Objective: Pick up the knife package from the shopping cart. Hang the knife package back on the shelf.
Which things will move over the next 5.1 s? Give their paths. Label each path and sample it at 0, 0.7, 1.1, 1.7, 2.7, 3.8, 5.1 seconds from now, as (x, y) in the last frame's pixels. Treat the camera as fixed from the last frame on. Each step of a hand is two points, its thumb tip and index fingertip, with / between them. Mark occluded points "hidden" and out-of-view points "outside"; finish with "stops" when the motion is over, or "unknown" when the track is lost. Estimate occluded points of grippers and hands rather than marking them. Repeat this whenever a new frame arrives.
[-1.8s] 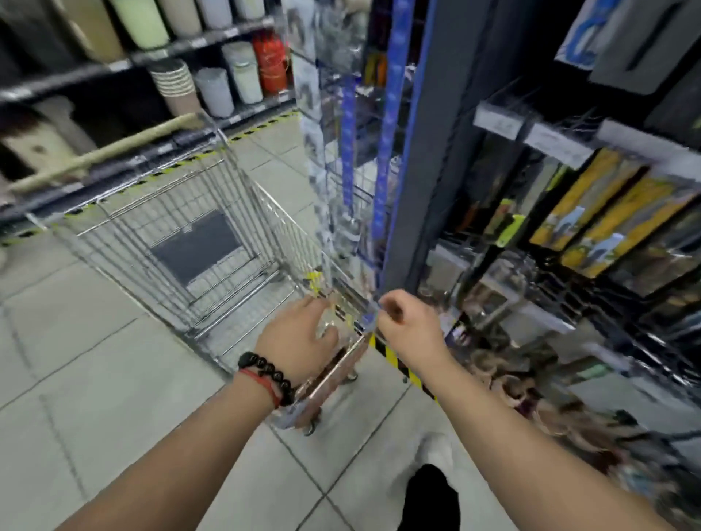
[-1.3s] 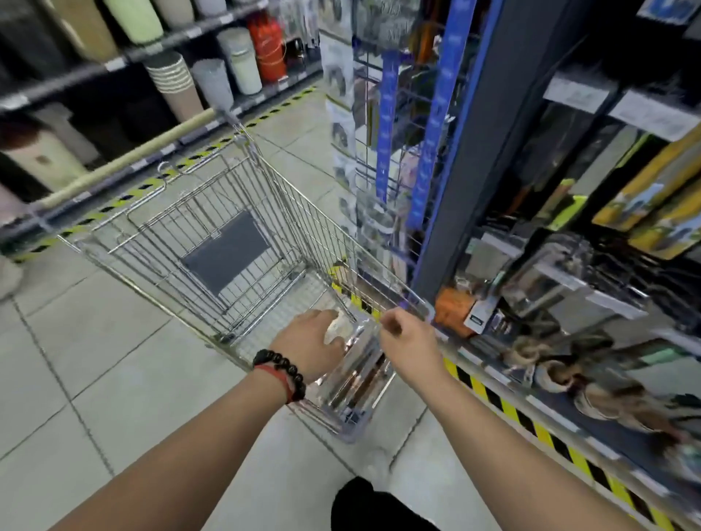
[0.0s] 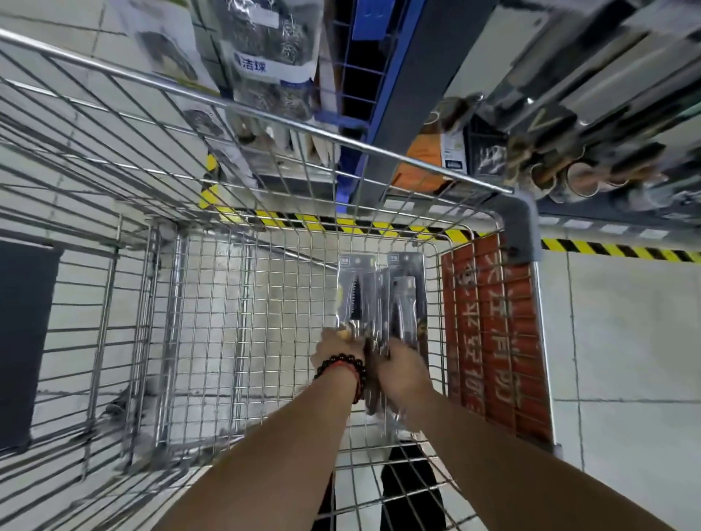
gray knife package with brown-handled knife: (356, 323) (366, 359) hidden hidden hidden outside outside
gray knife package with brown-handled knife: (403, 323) (604, 456) hidden hidden hidden outside outside
left hand: (363, 340)/(351, 343) (434, 386)/(362, 320) unknown
right hand: (377, 352)/(377, 357) (558, 380)/(509, 381) unknown

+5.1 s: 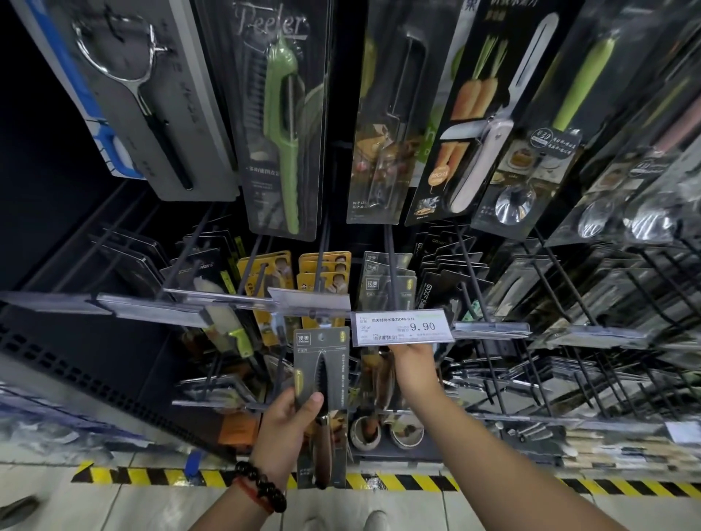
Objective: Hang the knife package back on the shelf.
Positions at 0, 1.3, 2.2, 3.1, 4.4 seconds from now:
gray knife package with brown-handled knife: (322, 405) (354, 402) (369, 382) (375, 382) (378, 302)
gray knife package with brown-handled knife: (381, 350) (379, 284) (379, 284) (379, 284) hidden
left hand: (319, 391)/(322, 382) (350, 389)/(357, 378) (333, 326)/(321, 281) (319, 311)/(324, 270) (320, 309)/(325, 271)
right hand: (387, 333)/(382, 329) (393, 341)/(383, 341) (388, 331)/(384, 314) (398, 335)/(393, 321) (389, 283)/(386, 283)

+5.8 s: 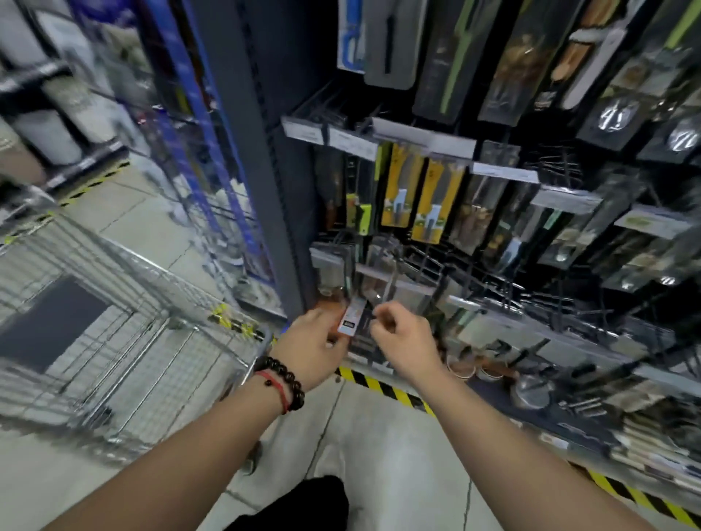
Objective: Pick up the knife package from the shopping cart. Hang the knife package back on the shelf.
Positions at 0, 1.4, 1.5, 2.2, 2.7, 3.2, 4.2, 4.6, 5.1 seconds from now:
gray knife package with brown-handled knife: hidden (186, 412) (186, 412) (230, 399) (211, 393) (197, 409) (72, 346) (82, 433) outside
gray knife package with brown-handled knife: hidden (210, 389) (210, 389) (197, 436) (186, 434) (184, 415) (57, 415) outside outside
left hand: (345, 337)/(341, 317) (99, 403)/(117, 387) (125, 400)/(141, 385) (209, 420)/(208, 413) (203, 414)/(198, 404) (193, 407)/(202, 404) (32, 331)/(110, 317) outside/(141, 383) outside/(234, 457)
right hand: (375, 321)/(371, 316) (164, 401)/(161, 402) (176, 400)/(186, 402) (216, 423)/(224, 408) (208, 421)/(201, 416) (199, 405)/(200, 402) (47, 414)/(70, 411) outside outside

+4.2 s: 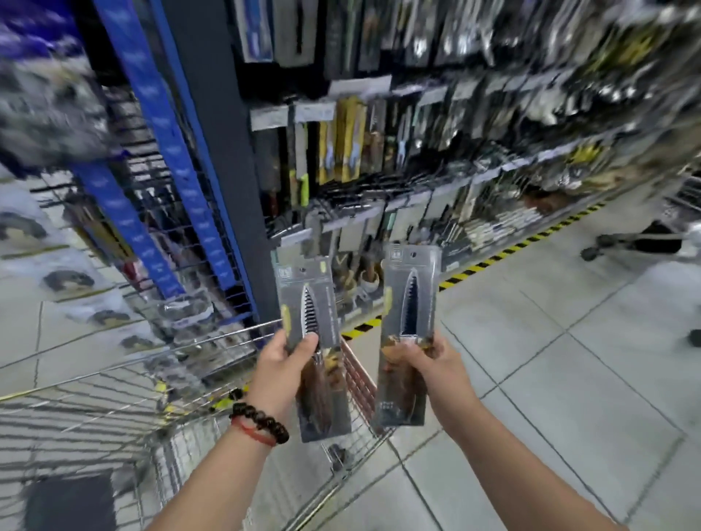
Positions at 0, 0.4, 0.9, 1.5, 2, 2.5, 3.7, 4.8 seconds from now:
gray knife package with brown-handled knife: (313, 348) (444, 304) (545, 255) (468, 171) (434, 151) (410, 160) (400, 176) (391, 182)
gray knife package with brown-handled knife: (405, 335) (562, 304) (639, 246) (528, 163) (463, 144) (418, 143) (413, 130) (418, 122)
left hand: (320, 325)/(300, 319) (471, 275)/(423, 272) (585, 219)/(516, 221) (480, 145)/(441, 156) (445, 122)/(405, 146) (411, 148)/(404, 153) (398, 168)/(397, 166) (390, 174)/(386, 171)
right hand: (394, 348)/(398, 337) (544, 313)/(541, 305) (636, 238)/(613, 233) (535, 145)/(523, 170) (459, 140)/(468, 144) (416, 138)/(413, 145) (406, 138)/(403, 132) (409, 135)/(407, 124)

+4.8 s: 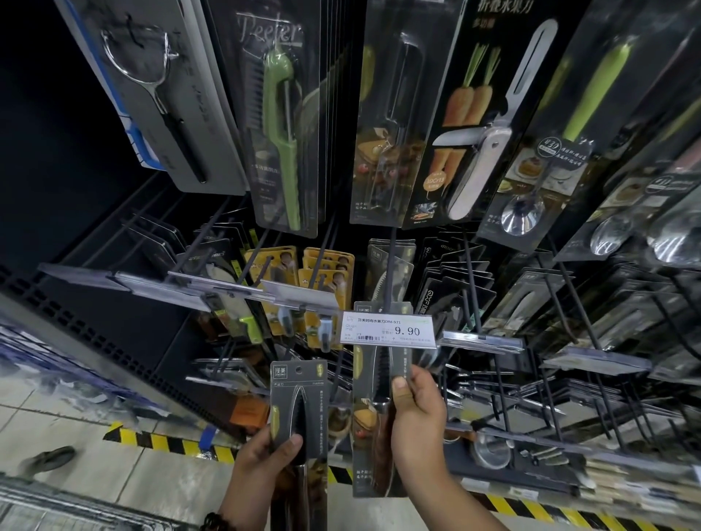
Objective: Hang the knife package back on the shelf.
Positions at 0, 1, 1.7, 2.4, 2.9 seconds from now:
gray knife package with brown-handled knife: (299, 449) (329, 436) (372, 410) (382, 397) (380, 311)
gray knife package with brown-handled knife: (381, 400) (382, 300) (385, 294) (385, 294) hidden
left hand: (302, 438)/(304, 422) (330, 429)/(335, 421) (337, 362)/(314, 343) (334, 306)/(311, 272) (334, 306)/(311, 275)
right hand: (397, 377)/(386, 369) (394, 320)/(386, 326) (389, 366)/(391, 387) (398, 355)/(395, 382) (401, 316)/(395, 324)

